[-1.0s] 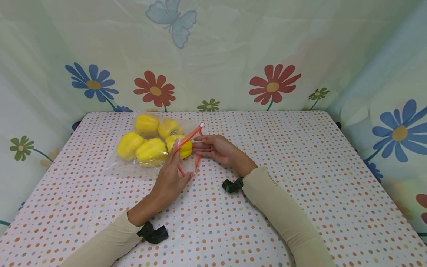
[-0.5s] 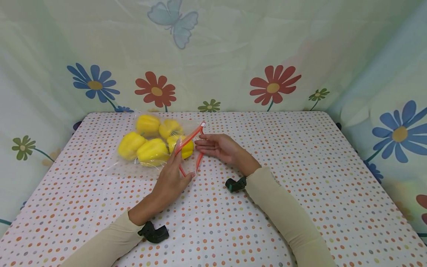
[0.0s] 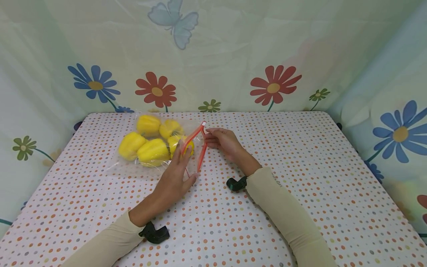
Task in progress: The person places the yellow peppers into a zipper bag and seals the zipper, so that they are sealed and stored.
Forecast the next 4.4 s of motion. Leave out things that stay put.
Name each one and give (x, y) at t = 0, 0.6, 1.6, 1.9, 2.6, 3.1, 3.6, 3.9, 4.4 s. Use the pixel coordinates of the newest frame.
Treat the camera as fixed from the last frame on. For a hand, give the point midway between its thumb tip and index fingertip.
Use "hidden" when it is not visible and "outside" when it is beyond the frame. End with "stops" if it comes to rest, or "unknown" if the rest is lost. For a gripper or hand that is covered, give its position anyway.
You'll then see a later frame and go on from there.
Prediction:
left hand: (203, 161) (205, 160) (203, 109) (205, 112) (209, 114) (210, 116) (209, 114) (208, 112) (207, 110)
right hand: (218, 130) (217, 123) (215, 119) (214, 118) (215, 114) (213, 116) (212, 119) (210, 125) (211, 139)

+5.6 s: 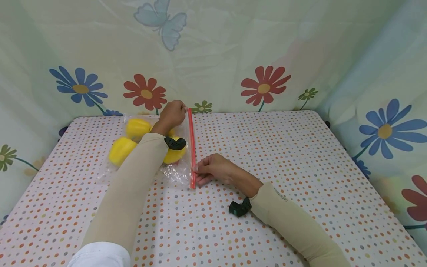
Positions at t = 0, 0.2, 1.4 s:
right hand: (204, 172) (205, 177) (205, 152)

